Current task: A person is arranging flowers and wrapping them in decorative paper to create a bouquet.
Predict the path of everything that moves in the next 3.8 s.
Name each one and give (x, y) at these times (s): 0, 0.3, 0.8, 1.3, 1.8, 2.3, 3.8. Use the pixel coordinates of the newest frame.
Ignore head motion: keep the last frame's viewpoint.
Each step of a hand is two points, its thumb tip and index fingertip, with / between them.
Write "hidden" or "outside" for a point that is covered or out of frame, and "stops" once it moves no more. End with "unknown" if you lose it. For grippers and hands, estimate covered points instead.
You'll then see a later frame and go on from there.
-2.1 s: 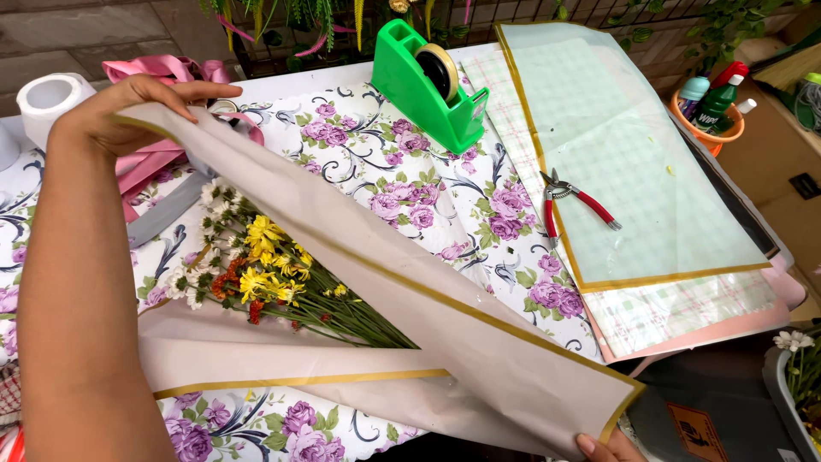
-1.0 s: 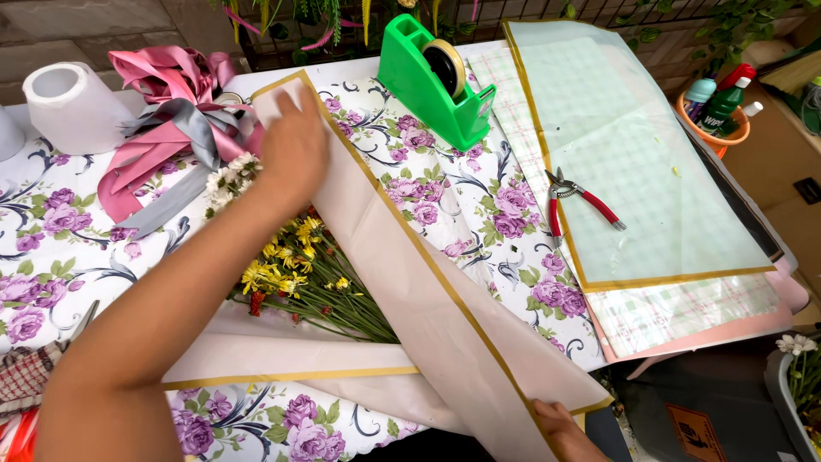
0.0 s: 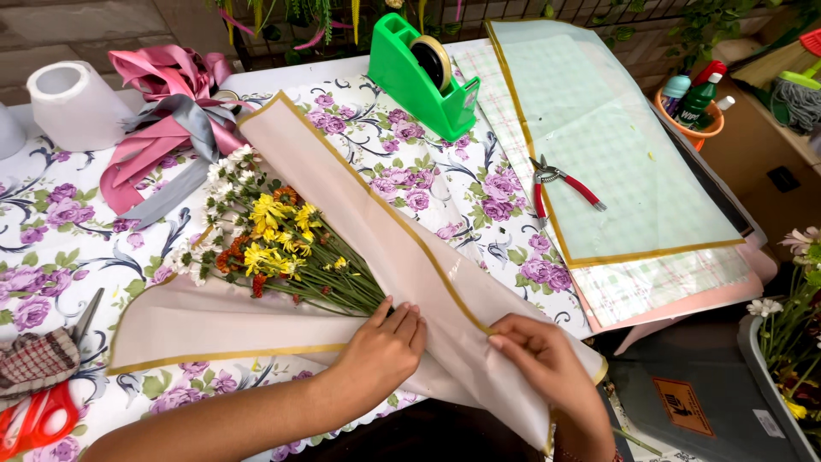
left hand: (409, 341)/(421, 319) (396, 331)/(429, 306) (416, 307)/(433, 290) (420, 316)/(415, 319) (411, 330)/(431, 315) (421, 337)/(426, 317) (423, 355)/(443, 318)
right hand: (492, 336)/(488, 346) (473, 359)/(483, 378) (461, 365)/(470, 384) (447, 363)/(469, 286) (445, 376)/(452, 323) (458, 413)/(504, 406) (528, 433)/(541, 428)

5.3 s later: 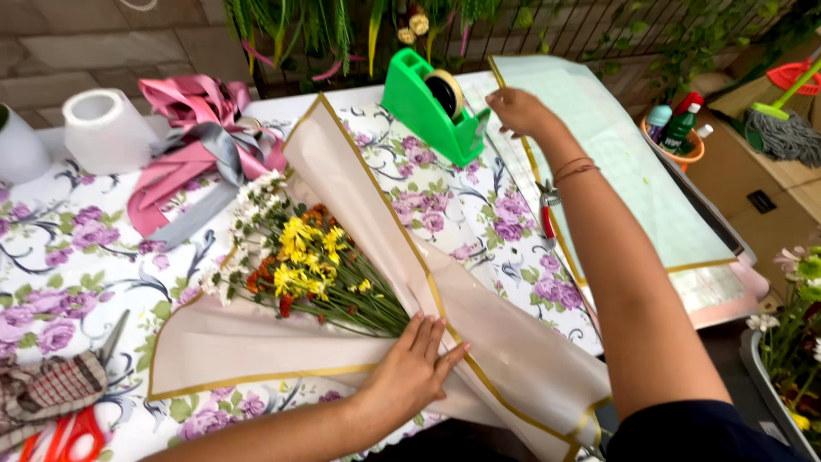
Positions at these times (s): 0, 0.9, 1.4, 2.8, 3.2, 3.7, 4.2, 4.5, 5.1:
strip of clear tape: hidden (486, 115) (488, 135) (436, 331) (435, 329) (453, 328) (453, 334) hidden hidden
left hand: (445, 397)/(469, 343) (444, 396)/(469, 342) (445, 395)/(471, 341) (441, 454)/(480, 359) (440, 459)/(479, 363) (438, 457)/(482, 358) (439, 458)/(478, 363) (440, 455)/(481, 359) outside
right hand: (486, 96)/(491, 97) (490, 108)/(489, 119) (487, 133)/(494, 140) (453, 358)/(466, 344) (447, 355)/(457, 338) (467, 343)/(477, 334) (473, 392)/(457, 339) (479, 364)/(461, 320) (445, 373)/(449, 302)

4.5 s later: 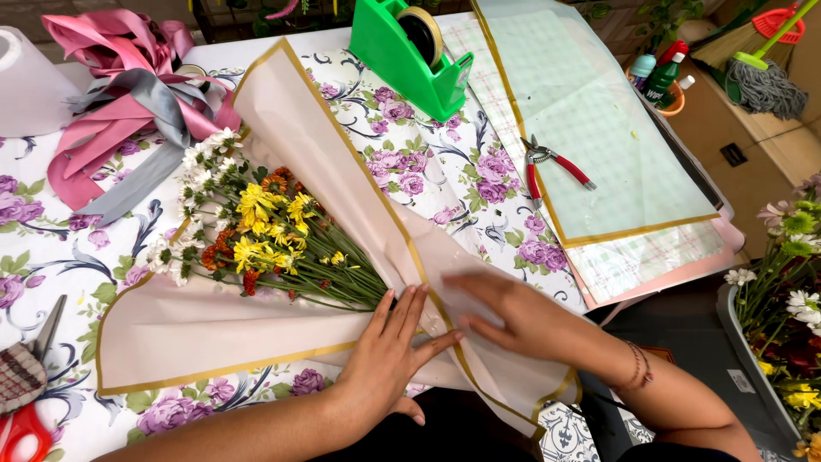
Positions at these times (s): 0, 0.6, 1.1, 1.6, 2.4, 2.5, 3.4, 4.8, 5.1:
pale pink gold-edged wrapping sheet: (404, 252) (396, 271) (403, 309) (430, 315) (439, 316) (438, 320) (426, 315) (411, 282) (413, 278)
flower bouquet in pink paper: (287, 246) (288, 249) (289, 262) (314, 271) (320, 277) (318, 279) (316, 279) stops
left hand: (421, 425)/(462, 329) (432, 456)/(436, 440) (410, 417)/(418, 412) (457, 430)/(461, 410) (477, 422)/(463, 427) (480, 443)/outside (475, 414)/(449, 350) (483, 412)/(446, 334) (483, 410)/(445, 333)
right hand: (461, 337)/(441, 290) (425, 347)/(428, 272) (430, 389)/(443, 320) (458, 382)/(486, 301) (451, 363)/(450, 338) (456, 347)/(450, 336) (466, 407)/(458, 383) (466, 29)/(470, 42) (490, 50)/(496, 66)

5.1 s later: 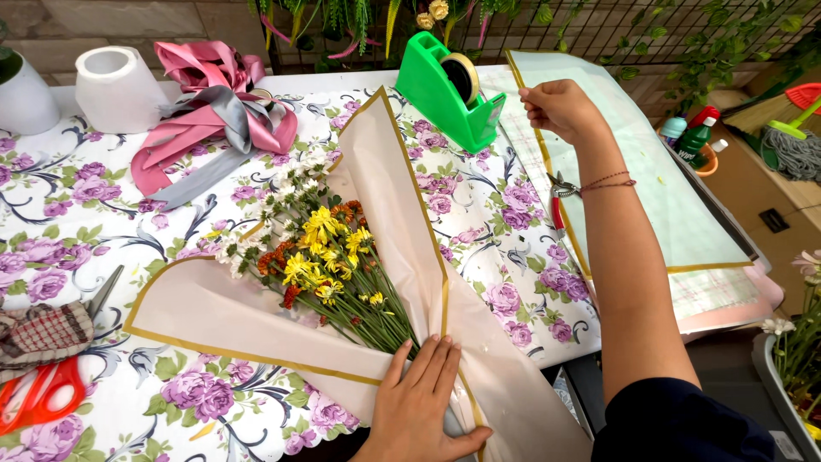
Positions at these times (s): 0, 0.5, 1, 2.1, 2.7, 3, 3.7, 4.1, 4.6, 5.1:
pale pink gold-edged wrapping sheet: (431, 289) (429, 288) (432, 294) (432, 312) (434, 310) (435, 308) (438, 307) (437, 306) (437, 304) (439, 324)
strip of clear tape: (505, 94) (511, 138) (521, 130) (459, 400) (455, 404) (461, 397) (460, 403) (462, 403) (461, 411) (456, 415)
left hand: (491, 430)/(457, 345) (493, 432)/(456, 338) (492, 440)/(456, 339) (490, 447)/(449, 339) (470, 442)/(455, 407) (461, 432)/(460, 408) (463, 433)/(432, 424) (457, 436)/(466, 408) (447, 443)/(464, 405) outside/(458, 406)
right hand: (518, 92)/(524, 107) (514, 132)/(520, 144) (539, 126)/(551, 138) (465, 418)/(482, 397) (459, 429)/(481, 392) (474, 414)/(480, 390) (470, 400)/(481, 389) (475, 395)/(482, 375) (481, 381)/(490, 344) (477, 437)/(473, 420)

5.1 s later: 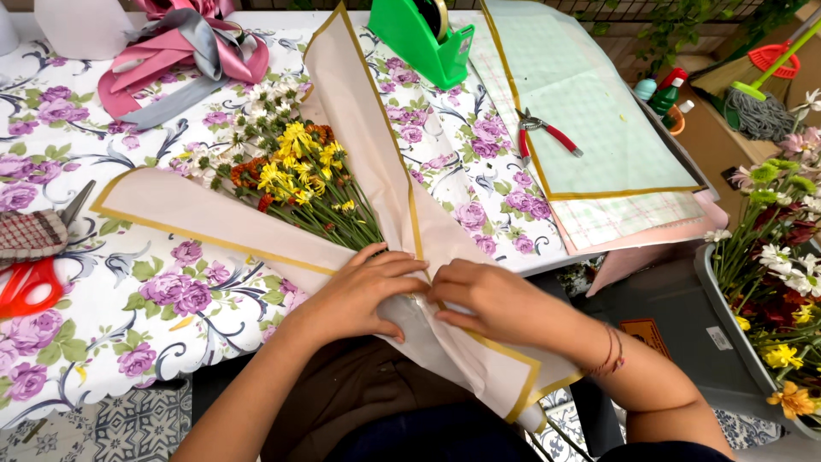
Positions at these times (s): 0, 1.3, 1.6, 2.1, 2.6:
pale pink gold-edged wrapping sheet: (404, 218) (408, 242) (408, 239) (413, 231) (416, 231)
left hand: (403, 346)/(424, 296) (411, 348)/(420, 339) (422, 333)/(433, 325) (433, 318)/(435, 301) (445, 351)/(435, 314)
right hand: (438, 308)/(434, 297) (471, 257)/(463, 250) (460, 283)/(442, 279) (446, 332)/(441, 303) (450, 325)/(436, 304)

